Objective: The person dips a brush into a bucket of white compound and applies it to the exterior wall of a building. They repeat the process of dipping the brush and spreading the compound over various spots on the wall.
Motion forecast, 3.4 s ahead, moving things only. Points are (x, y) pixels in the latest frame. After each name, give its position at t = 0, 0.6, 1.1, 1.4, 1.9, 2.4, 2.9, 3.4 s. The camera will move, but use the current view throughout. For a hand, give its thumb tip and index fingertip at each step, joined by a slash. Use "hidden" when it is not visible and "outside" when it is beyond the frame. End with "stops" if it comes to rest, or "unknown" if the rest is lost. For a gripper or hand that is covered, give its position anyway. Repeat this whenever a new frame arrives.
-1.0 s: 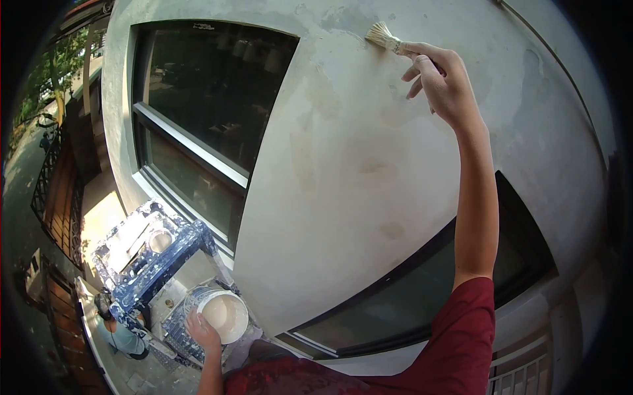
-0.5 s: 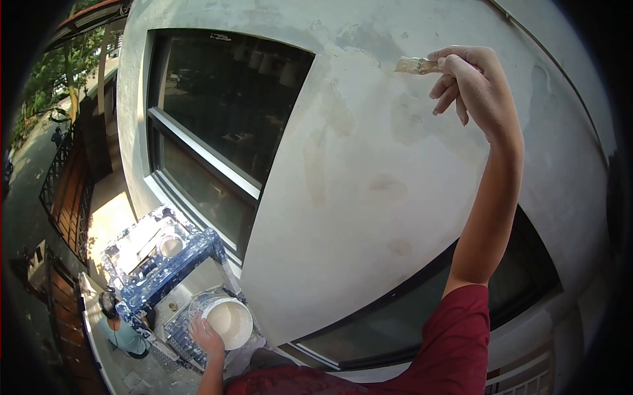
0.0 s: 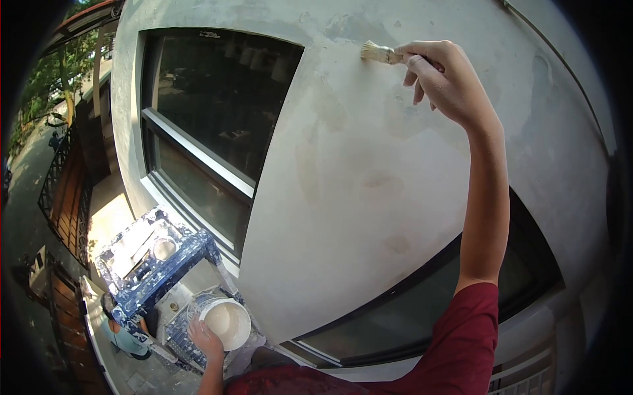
paintbrush with red handle: (395, 56) (400, 66) (399, 57) (399, 62) (371, 77) (265, 227) (241, 317) (240, 331)
right hand: (424, 57)/(402, 55) (413, 71)/(407, 73) (407, 75)/(405, 76) (401, 72)/(396, 69) (388, 89)/(376, 78) (291, 251)/(283, 229) (248, 322)/(241, 316) (241, 335)/(245, 335)

